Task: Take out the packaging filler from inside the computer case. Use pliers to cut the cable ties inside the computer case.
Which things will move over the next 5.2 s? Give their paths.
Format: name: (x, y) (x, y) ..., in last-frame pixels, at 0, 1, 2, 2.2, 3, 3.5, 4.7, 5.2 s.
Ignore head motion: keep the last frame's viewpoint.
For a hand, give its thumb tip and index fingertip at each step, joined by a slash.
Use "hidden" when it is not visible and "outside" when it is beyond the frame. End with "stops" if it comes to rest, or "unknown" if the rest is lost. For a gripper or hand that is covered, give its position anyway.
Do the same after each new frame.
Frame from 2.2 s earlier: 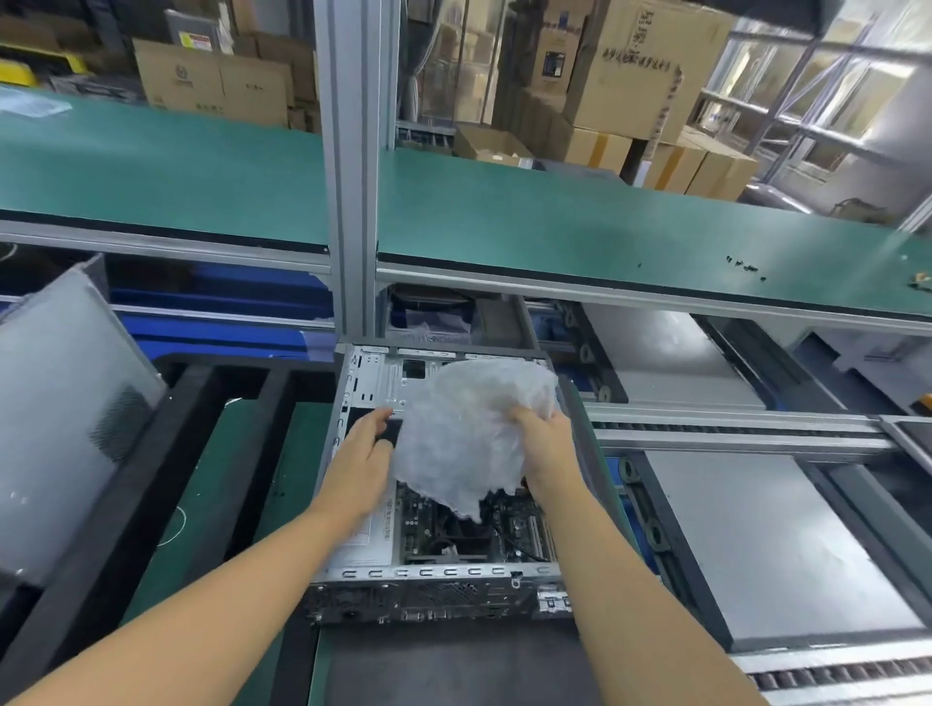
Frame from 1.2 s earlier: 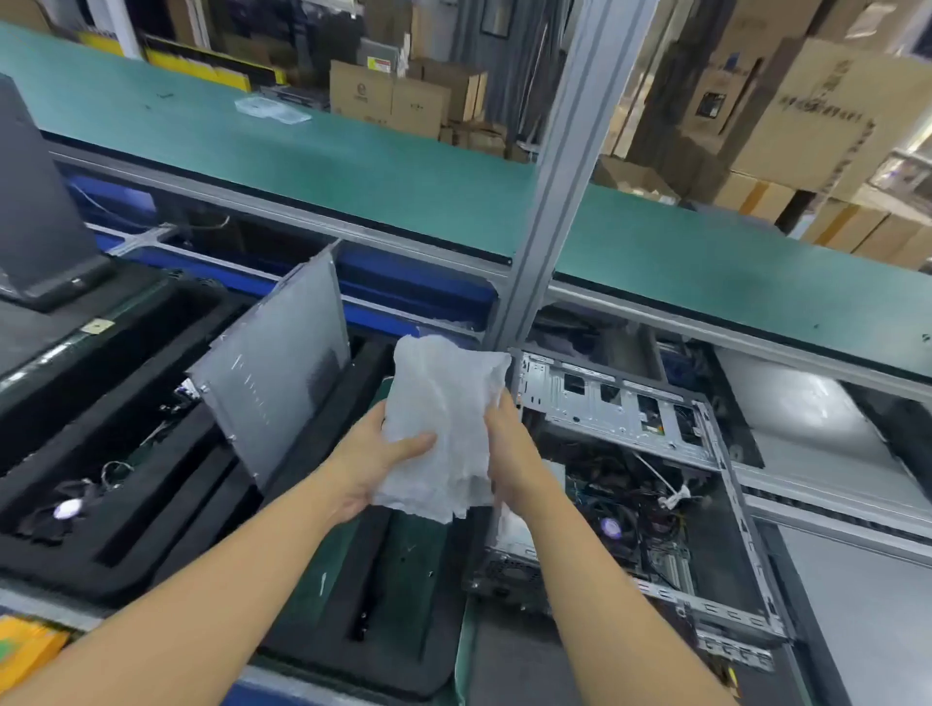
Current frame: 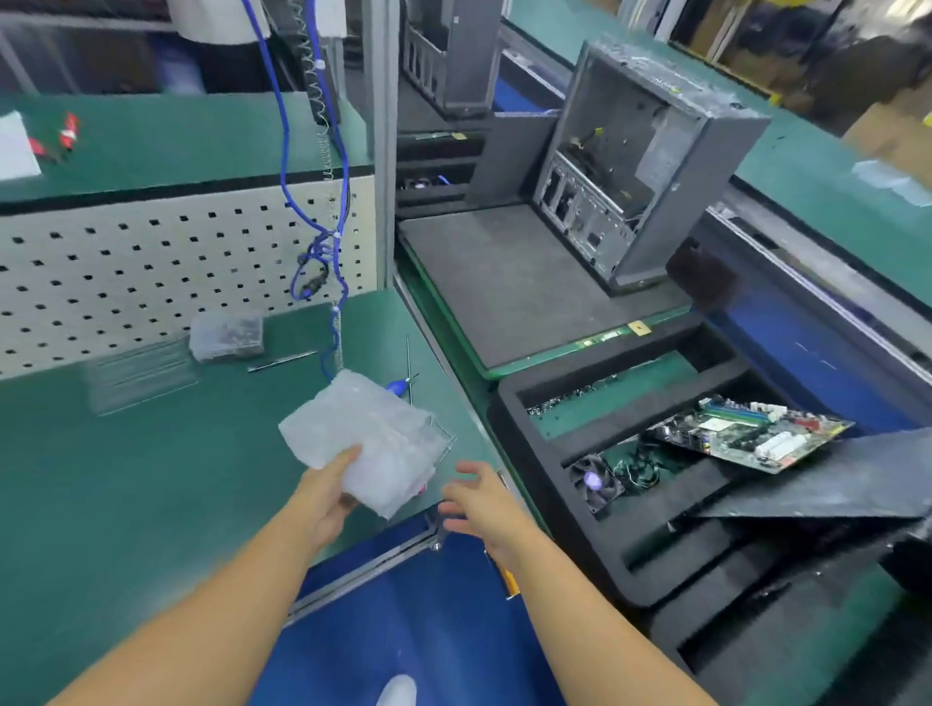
white packaging filler: (364, 440) (242, 462) stops
left hand: (360, 446)/(360, 441) (430, 462)/(434, 465) outside outside outside outside (544, 510)/(562, 516) (404, 467)/(361, 428)
right hand: (445, 489)/(455, 469) (496, 480)/(497, 464) outside outside outside outside (633, 538)/(630, 531) (509, 484)/(495, 471)

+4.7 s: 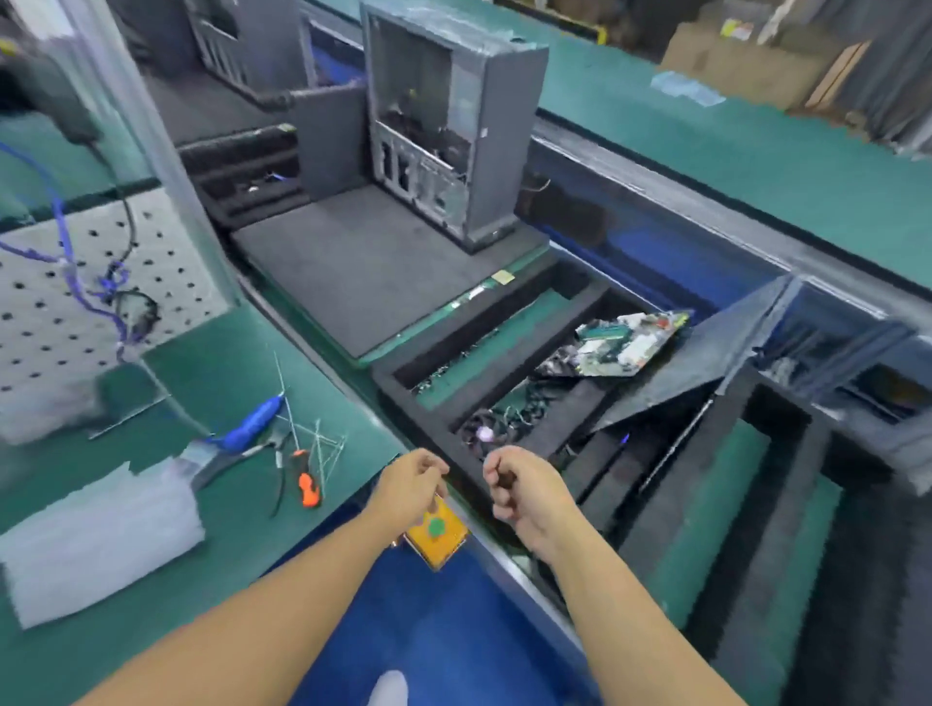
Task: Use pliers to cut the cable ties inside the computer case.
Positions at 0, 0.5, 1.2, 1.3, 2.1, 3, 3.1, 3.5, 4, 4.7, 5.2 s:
gray-handled cutting pliers: (265, 454) (265, 454) (254, 462) (273, 455) outside outside outside outside outside outside outside
left hand: (425, 478)/(443, 478) (288, 483)/(231, 459) (276, 492)/(225, 488) (294, 482)/(263, 473) outside/(901, 476) outside outside outside outside outside outside
right hand: (499, 476)/(488, 471) (383, 465)/(367, 457) (370, 468)/(353, 457) (370, 465)/(353, 455) (890, 548)/(918, 485) outside outside outside outside outside outside

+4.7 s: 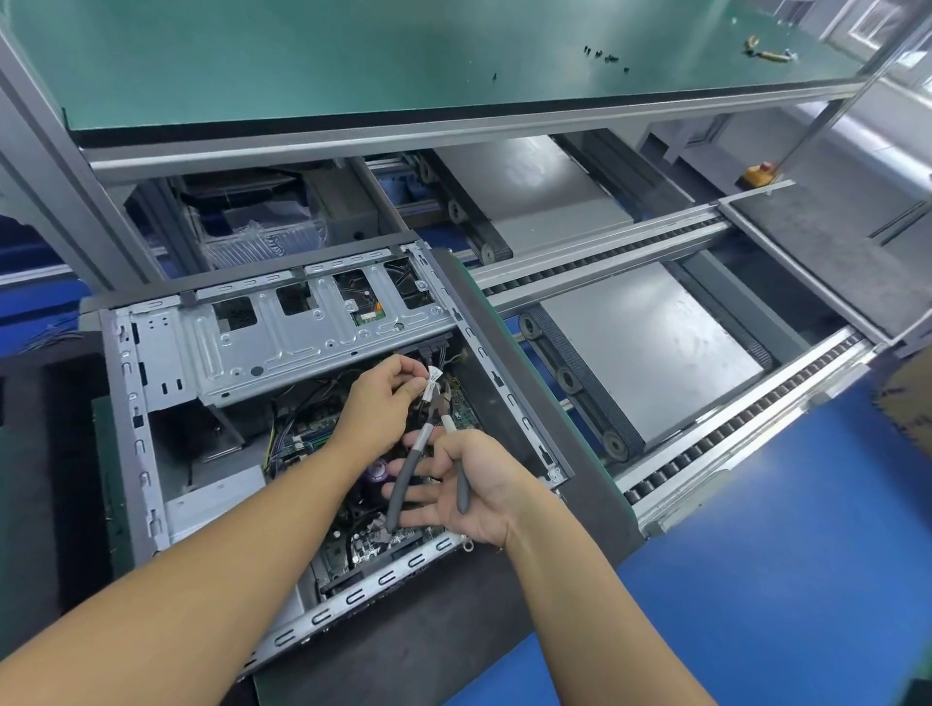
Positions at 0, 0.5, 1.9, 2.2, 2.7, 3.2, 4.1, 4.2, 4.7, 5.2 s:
gray-handled cutting pliers: (434, 448) (434, 444) (430, 441) (429, 442) (428, 441) (430, 436) (426, 448) (444, 439) (455, 444) (432, 448)
white cable tie: (424, 381) (428, 378) (428, 379) (428, 377) (428, 378) (428, 378) (423, 383) (420, 381) (360, 369) (297, 456)
left hand: (418, 380)/(428, 378) (438, 380)/(431, 380) (425, 390)/(428, 377) (414, 389)/(427, 380) (417, 383)/(429, 378) (420, 381)/(428, 377) (418, 386)/(426, 380) (412, 381)/(420, 378) (350, 369)/(361, 369) (258, 410)/(266, 399)
right hand: (432, 477)/(398, 449) (430, 476)/(400, 447) (424, 479)/(397, 439) (418, 480)/(400, 440) (407, 426)/(406, 435) (413, 419)/(413, 442) (417, 429)/(417, 441) (422, 434)/(421, 441) (426, 437)/(410, 422) (414, 460)/(387, 418)

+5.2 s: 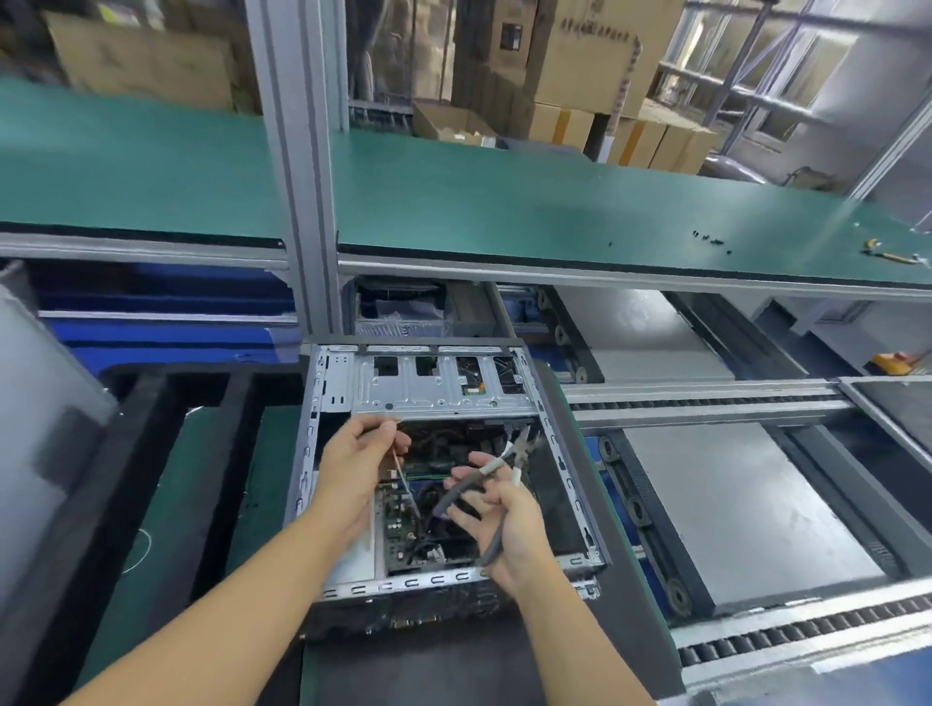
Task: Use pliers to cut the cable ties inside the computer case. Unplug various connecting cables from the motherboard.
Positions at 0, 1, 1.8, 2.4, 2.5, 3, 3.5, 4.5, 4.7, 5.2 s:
gray-handled cutting pliers: (498, 477) outside hidden hidden hidden hidden hidden hidden hidden hidden
left hand: (388, 428)/(395, 422) outside outside unknown
right hand: (480, 501)/(468, 463) outside outside outside outside outside outside (445, 499)/(425, 503) (520, 500)/(502, 493) (514, 474)/(510, 460)

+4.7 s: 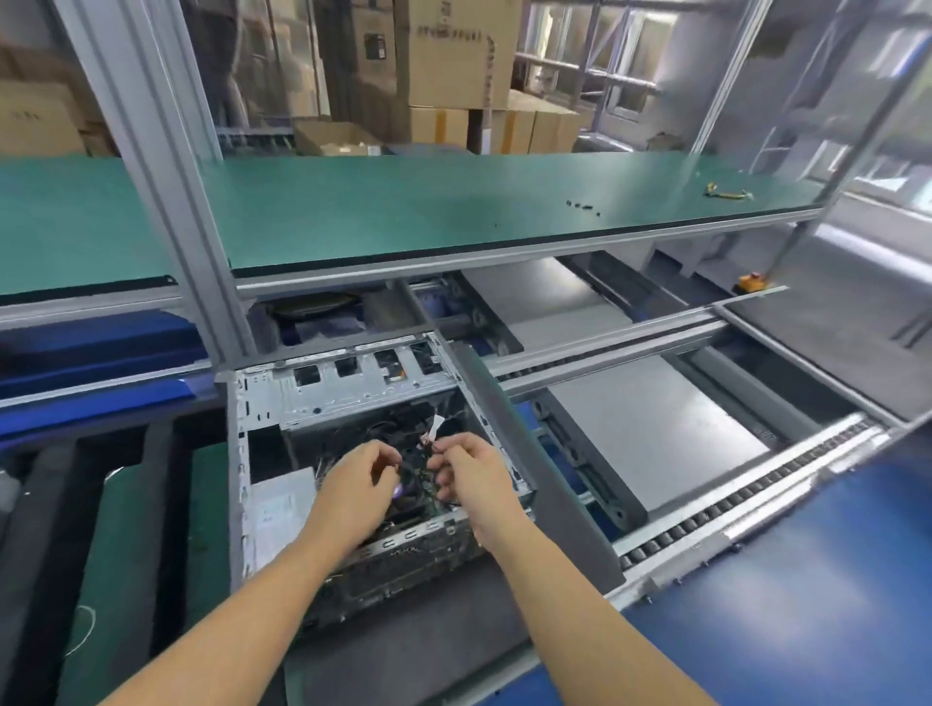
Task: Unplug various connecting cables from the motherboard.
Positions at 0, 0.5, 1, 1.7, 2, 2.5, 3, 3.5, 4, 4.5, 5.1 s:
black cable with white label: (431, 441) (430, 439) (433, 440) (435, 442) (436, 445) (441, 443) (442, 457) (429, 455) (423, 448) (431, 444) (430, 439)
black power cable with white connector: hidden hidden hidden hidden hidden (366, 435) (366, 435) (366, 435) (366, 435) (379, 437) (386, 436)
left hand: (392, 467)/(403, 464) (396, 466)/(393, 457) (386, 452)/(389, 446) (382, 451)/(382, 439) (379, 455)/(381, 445) (428, 483)/(425, 474) (409, 450)/(392, 429) (410, 479)/(399, 494) (393, 462)/(388, 488) (377, 440)/(374, 447) (380, 434)/(381, 439)
right hand: (448, 454)/(431, 453) (444, 439)/(439, 428) (445, 400)/(433, 413) (450, 423)/(438, 429) (456, 440)/(444, 447) (450, 443)/(458, 463) (440, 461)/(462, 458) (435, 446)/(455, 454) (407, 451)/(416, 467) (416, 458)/(422, 464) (417, 451)/(415, 463)

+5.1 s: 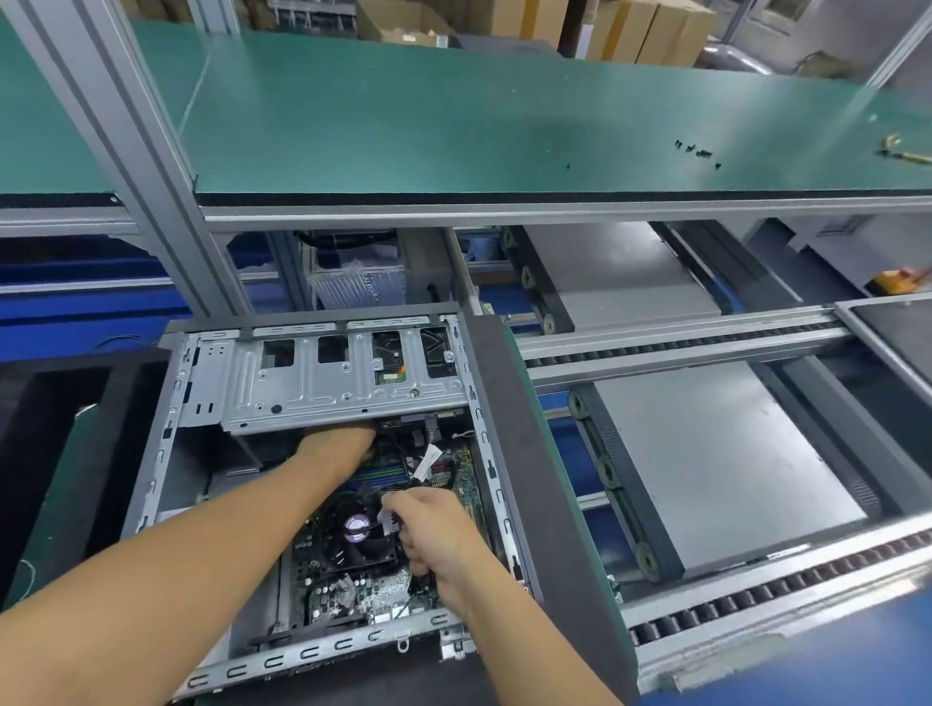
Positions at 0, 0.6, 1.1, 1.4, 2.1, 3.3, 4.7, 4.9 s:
black cable with white label: (408, 489) (407, 489) (411, 489) (412, 489) (413, 491) (385, 501) (396, 490) (361, 514)
black power cable with white connector: (373, 437) (379, 439) (379, 436) (382, 435) (369, 444) (347, 395) (349, 403) (292, 414)
left hand: (366, 434)/(362, 446) (353, 454)/(363, 457) (353, 455)/(363, 458) (344, 461)/(361, 462) (339, 478)/(311, 492) (266, 517)/(277, 449) (287, 410)/(298, 428) (256, 401)/(274, 403)
right hand: (390, 497)/(384, 514) (404, 494)/(400, 502) (406, 492)/(399, 506) (402, 494)/(397, 507) (370, 460)/(383, 501) (389, 396)/(402, 434) (417, 490)/(408, 481) (384, 449)/(385, 419)

